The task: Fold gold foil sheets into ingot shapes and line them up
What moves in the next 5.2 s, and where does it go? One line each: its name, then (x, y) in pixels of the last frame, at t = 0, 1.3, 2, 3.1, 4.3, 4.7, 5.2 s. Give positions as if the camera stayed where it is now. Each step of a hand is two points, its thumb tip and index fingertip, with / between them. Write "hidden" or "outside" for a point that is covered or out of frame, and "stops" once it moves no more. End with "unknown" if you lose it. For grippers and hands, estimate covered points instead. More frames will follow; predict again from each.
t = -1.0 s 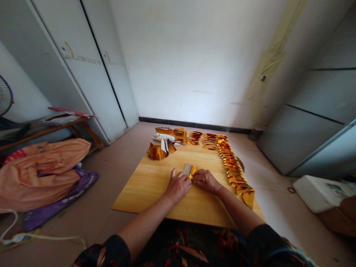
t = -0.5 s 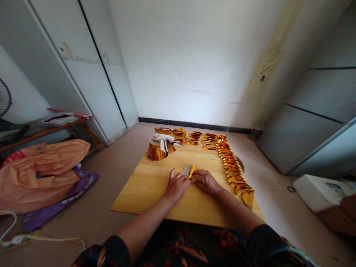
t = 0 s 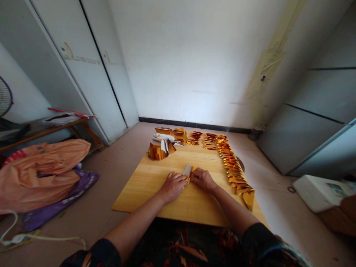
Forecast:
left hand: (183, 186)/(188, 184) (184, 187)/(190, 184) (187, 185)/(190, 185) (182, 176)/(183, 180) (184, 181)/(183, 183) (182, 183)/(184, 183) (182, 186)/(186, 183)
right hand: (192, 178)/(191, 180) (195, 176)/(192, 177) (196, 176)/(192, 176) (191, 186)/(189, 186) (193, 185)/(191, 184) (192, 180)/(191, 182) (191, 178)/(192, 179)

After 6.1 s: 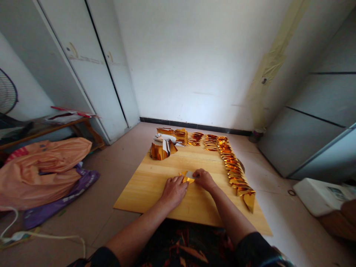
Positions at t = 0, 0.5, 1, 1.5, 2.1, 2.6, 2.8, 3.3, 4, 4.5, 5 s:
left hand: (185, 189)/(189, 183) (186, 189)/(189, 184) (182, 178)/(184, 179) (180, 180)/(184, 180) (180, 183)/(185, 177) (181, 184)/(183, 182) (182, 185)/(183, 182) (180, 183)/(184, 180) (182, 184)/(183, 182) (182, 184)/(183, 181) (184, 183)/(187, 172)
right hand: (197, 179)/(193, 177) (196, 179)/(193, 176) (189, 186)/(188, 187) (189, 191)/(186, 186) (185, 185)/(184, 188) (185, 185)/(183, 187) (186, 183)/(184, 186) (184, 180)/(185, 182) (186, 180)/(187, 181) (189, 182)/(187, 179) (191, 179)/(187, 175)

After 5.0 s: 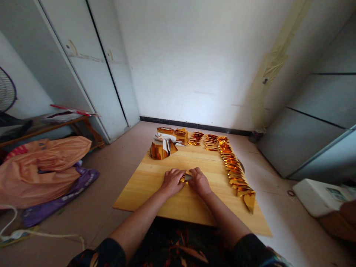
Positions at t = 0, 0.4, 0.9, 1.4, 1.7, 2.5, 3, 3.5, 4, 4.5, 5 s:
gold foil sheet: (186, 178) (185, 179) (185, 176) (186, 175) (186, 175) (187, 172) stops
left hand: (184, 183)/(187, 172) (185, 183)/(188, 176) (184, 183)/(187, 178) (181, 181)/(184, 177) (183, 180)/(184, 178) (181, 175)/(184, 174) (180, 172)/(184, 171) stops
right hand: (191, 179)/(187, 175) (189, 179)/(187, 179) (187, 184)/(182, 183) (190, 179)/(191, 181) (189, 180)/(190, 182) (192, 175)/(190, 178) (194, 174)/(191, 173) stops

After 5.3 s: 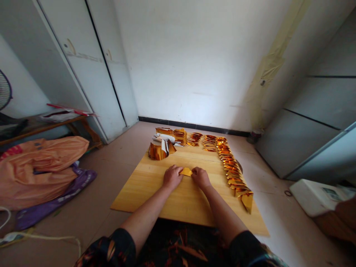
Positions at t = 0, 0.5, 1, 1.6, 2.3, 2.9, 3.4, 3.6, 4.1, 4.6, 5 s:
right hand: (194, 174)/(191, 174) (193, 176)/(190, 177) (194, 174)/(192, 177) (191, 173)/(193, 174) (193, 175)/(193, 175) (196, 176)/(193, 175) (189, 174)/(186, 174) (187, 174)/(187, 175) (184, 176)/(188, 173) (191, 178)/(190, 176) (195, 178)/(194, 177)

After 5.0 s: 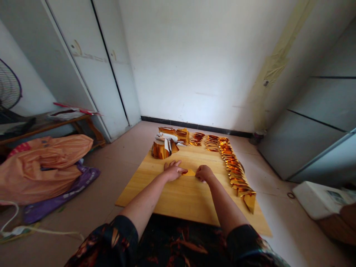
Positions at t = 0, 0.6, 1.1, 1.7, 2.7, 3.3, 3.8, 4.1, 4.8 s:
left hand: (181, 174)/(186, 171) (185, 175)/(187, 171) (184, 171)/(188, 171) (185, 170)/(187, 170) (185, 172)/(186, 160) (184, 168)/(186, 164) (185, 172)/(189, 167) stops
right hand: (198, 177)/(196, 176) (195, 173)/(192, 174) (192, 172)/(191, 173) (190, 171)/(190, 173) (193, 169)/(193, 172) (192, 169)/(193, 172) (190, 170)/(191, 171) (192, 169)/(191, 171) (193, 170)/(194, 171)

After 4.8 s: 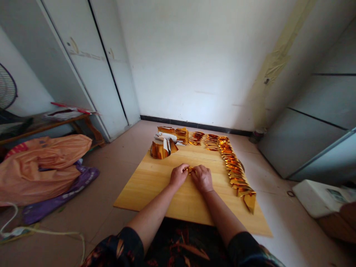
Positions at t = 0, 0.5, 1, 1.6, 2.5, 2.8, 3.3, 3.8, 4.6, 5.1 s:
gold foil sheet: (190, 169) (190, 170) (191, 168) (195, 166) (205, 154) (212, 153) stops
right hand: (193, 170)/(193, 171) (192, 171)/(193, 172) (196, 170)/(196, 173) (201, 166)/(201, 170) (210, 154)/(210, 157) (217, 154)/(218, 157) (216, 154)/(217, 156) (216, 152)/(216, 154) (206, 153)/(204, 151) (196, 148)/(196, 147)

